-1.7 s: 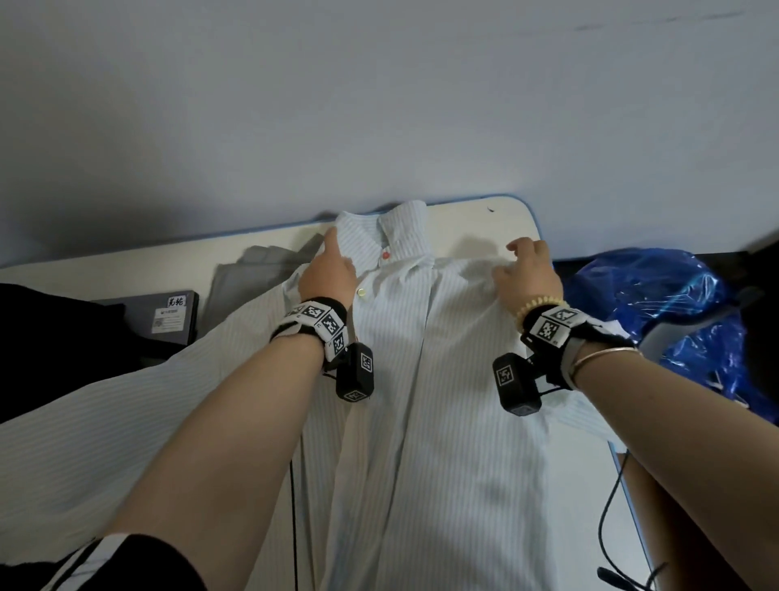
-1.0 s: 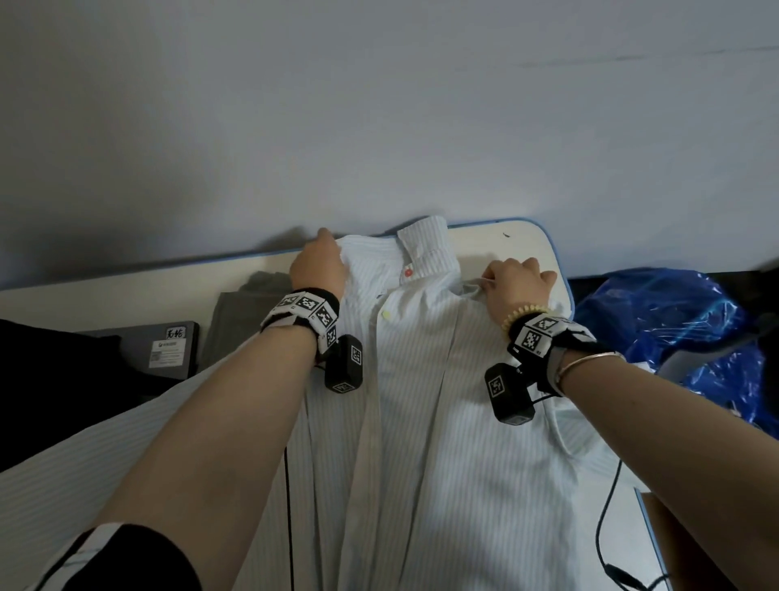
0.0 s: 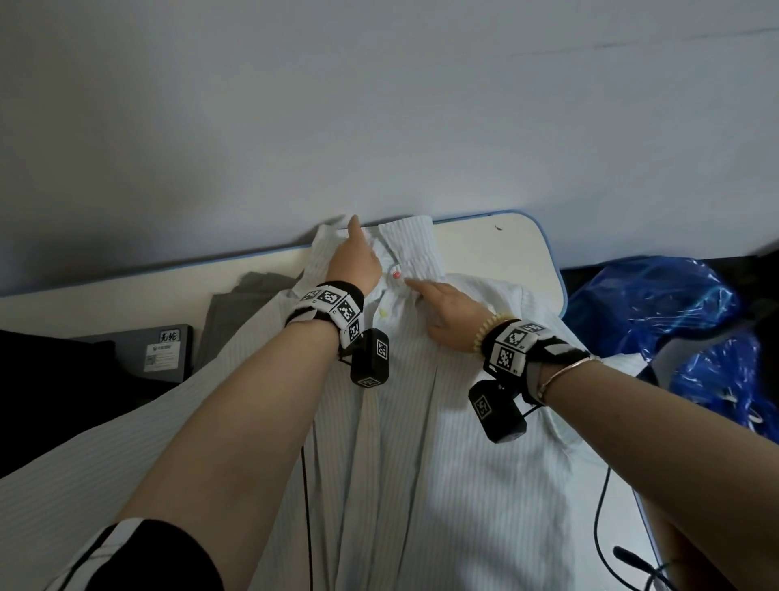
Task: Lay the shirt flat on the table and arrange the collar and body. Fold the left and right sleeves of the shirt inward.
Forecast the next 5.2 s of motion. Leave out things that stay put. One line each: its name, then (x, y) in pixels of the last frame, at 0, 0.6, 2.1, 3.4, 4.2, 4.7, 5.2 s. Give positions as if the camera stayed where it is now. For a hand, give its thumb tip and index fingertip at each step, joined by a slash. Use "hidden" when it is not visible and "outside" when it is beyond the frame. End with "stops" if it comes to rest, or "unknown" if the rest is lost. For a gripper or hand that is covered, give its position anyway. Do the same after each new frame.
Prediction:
white striped button-up shirt: (389, 457) (392, 485) (374, 534) outside outside outside (421, 533)
left hand: (368, 249)/(355, 220) (384, 314)/(373, 321) outside/(340, 581) outside outside outside (494, 567)/(490, 555)
right hand: (434, 321)/(409, 279) (472, 366)/(447, 324) outside/(504, 577) outside outside outside (655, 527)/(664, 493)

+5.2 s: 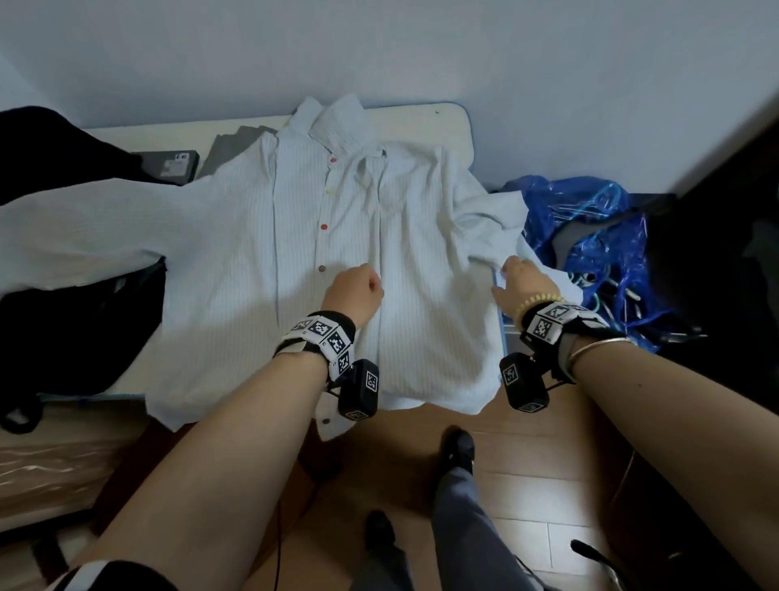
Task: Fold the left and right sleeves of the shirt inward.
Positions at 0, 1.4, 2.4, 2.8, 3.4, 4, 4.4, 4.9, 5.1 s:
white striped button-up shirt: (329, 262) (343, 257) (352, 260) (360, 257) (381, 240) (453, 264) (462, 268) (380, 245) (344, 238)
left hand: (373, 283)/(375, 286) (419, 223)/(393, 203) (513, 228)/(497, 205) (514, 215)/(497, 189) (585, 175)/(571, 156) (714, 6)/(720, 18) outside outside outside
right hand: (496, 287)/(510, 272) (534, 210)/(526, 209) (553, 311)/(543, 297) (608, 256)/(599, 258) (757, 135)/(741, 127) (719, 51)/outside outside (589, 7)/(560, 2) (521, 51)/(498, 50)

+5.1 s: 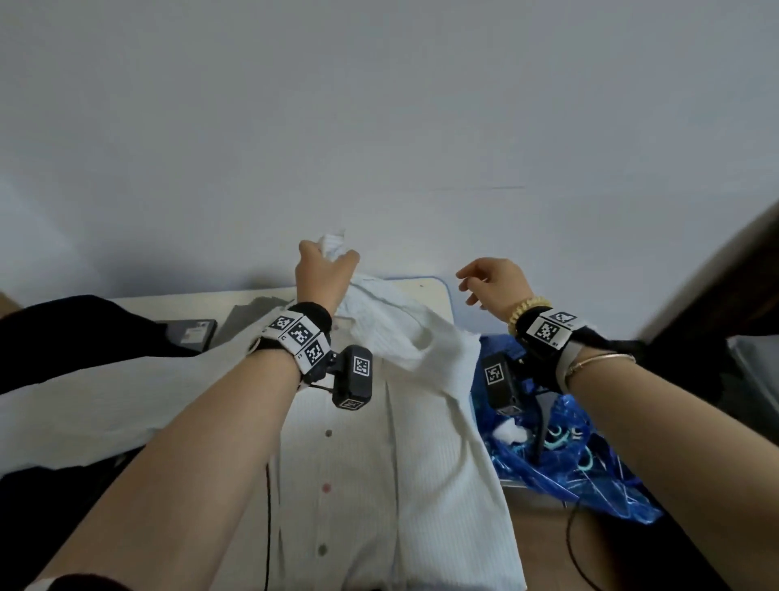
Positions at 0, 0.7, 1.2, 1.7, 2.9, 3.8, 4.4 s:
white striped button-up shirt: (335, 433) (331, 426) (331, 423) (330, 424) (306, 439) (266, 441) (236, 443)
left hand: (348, 250)/(334, 251) (287, 359)/(285, 346) (275, 344)/(275, 347) (302, 362)/(302, 341) (110, 471)/(87, 447) outside (31, 403)/(3, 363)
right hand: (474, 283)/(458, 280) (443, 334)/(438, 328) (459, 329)/(465, 332) (412, 350)/(410, 321) (280, 398)/(275, 372) (133, 421)/(131, 410) (62, 344)/(96, 345)

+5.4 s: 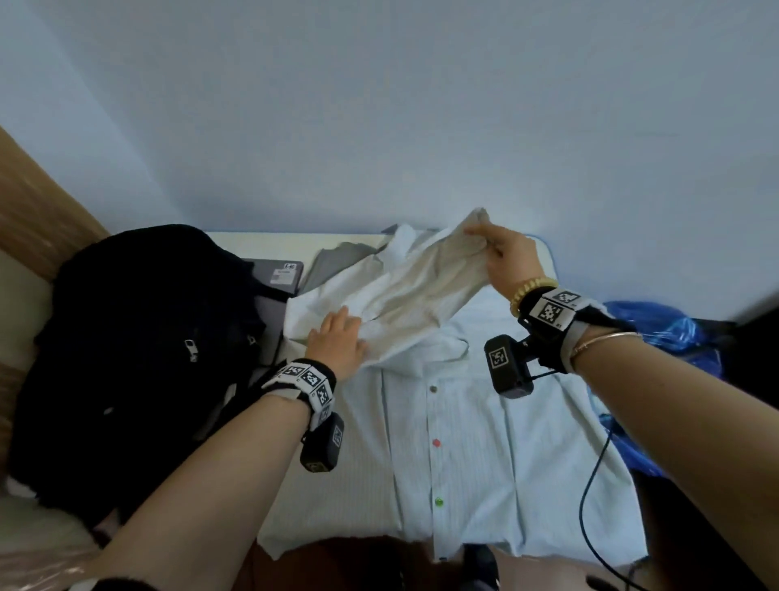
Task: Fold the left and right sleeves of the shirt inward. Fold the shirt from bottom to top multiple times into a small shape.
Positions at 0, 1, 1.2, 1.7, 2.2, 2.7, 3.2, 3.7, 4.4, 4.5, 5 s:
white striped button-up shirt: (432, 384) (451, 389) (447, 386) (438, 378) (433, 374) (433, 374) (431, 367) (440, 367) (463, 430) (466, 429) (458, 421)
left hand: (361, 339)/(356, 317) (394, 340)/(377, 315) (385, 319)/(360, 312) (395, 257)/(383, 245) (399, 246)/(384, 246) (389, 240)/(381, 242) (396, 247)/(396, 247) (397, 235)/(399, 234) (383, 399)/(390, 407) (389, 373)/(393, 380) (407, 349)/(395, 318)
right hand: (497, 254)/(466, 231) (548, 333)/(543, 307) (551, 336)/(541, 317) (497, 277)/(495, 260) (443, 252)/(442, 224) (462, 236)/(468, 232) (461, 263)/(469, 259) (478, 251)/(492, 240) (524, 401)/(513, 398) (525, 381)/(518, 378) (509, 345)/(511, 326)

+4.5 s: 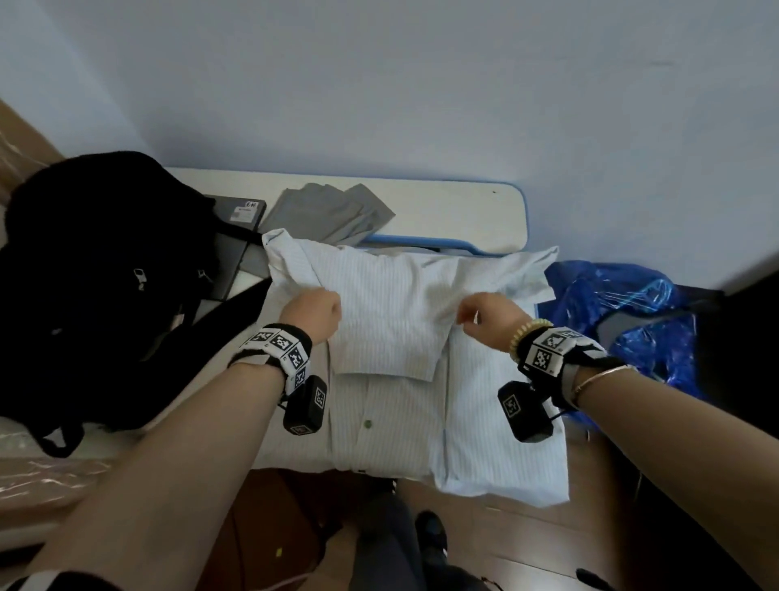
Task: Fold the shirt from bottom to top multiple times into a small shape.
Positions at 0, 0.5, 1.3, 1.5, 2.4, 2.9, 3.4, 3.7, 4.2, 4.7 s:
white striped button-up shirt: (402, 368) (401, 363) (394, 364) (396, 365) (391, 362) (379, 362) (365, 293) (370, 282) (372, 320) (379, 325)
left hand: (329, 310)/(335, 318) (356, 290)/(348, 259) (279, 291)/(271, 275) (300, 282)/(299, 262) (332, 268)/(312, 256) (298, 292)/(293, 280) (271, 168)/(278, 166) (240, 186)/(254, 178) (246, 336)/(253, 321) (321, 316)/(316, 312)
right hand: (465, 323)/(459, 321) (459, 290)/(466, 272) (503, 291)/(527, 272) (475, 298)/(483, 274) (465, 278)/(464, 251) (463, 284)/(471, 271) (480, 176)/(480, 177) (490, 191)/(483, 193) (487, 308)/(475, 301) (521, 338)/(539, 329)

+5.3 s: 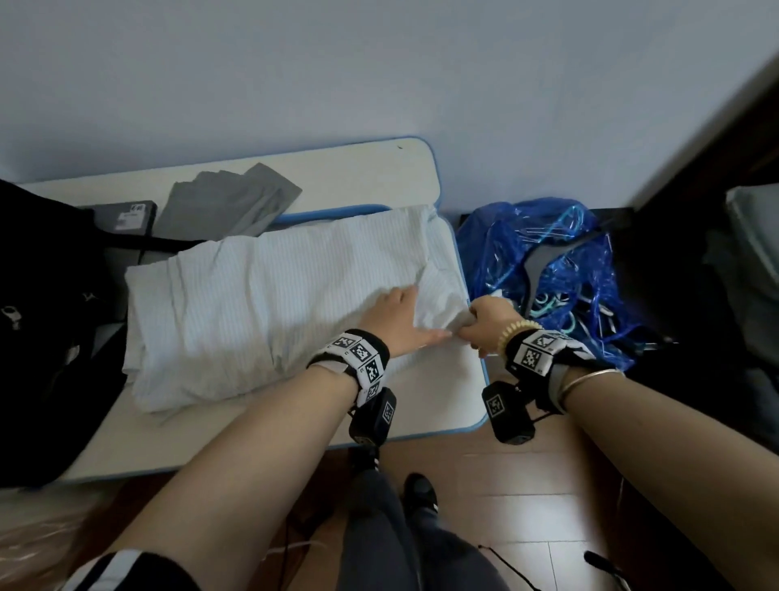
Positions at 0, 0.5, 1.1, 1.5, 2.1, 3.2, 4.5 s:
left hand: (447, 335)/(417, 293) (407, 310)/(414, 307) (422, 299)/(402, 264) (455, 329)/(439, 281) (366, 312)/(352, 277) (145, 262)/(146, 274) (118, 331)/(109, 349)
right hand: (466, 329)/(471, 336) (445, 317)/(457, 325) (463, 314)/(467, 314) (451, 297)/(451, 296) (421, 284)/(428, 239) (270, 235)/(280, 236) (271, 311)/(288, 275)

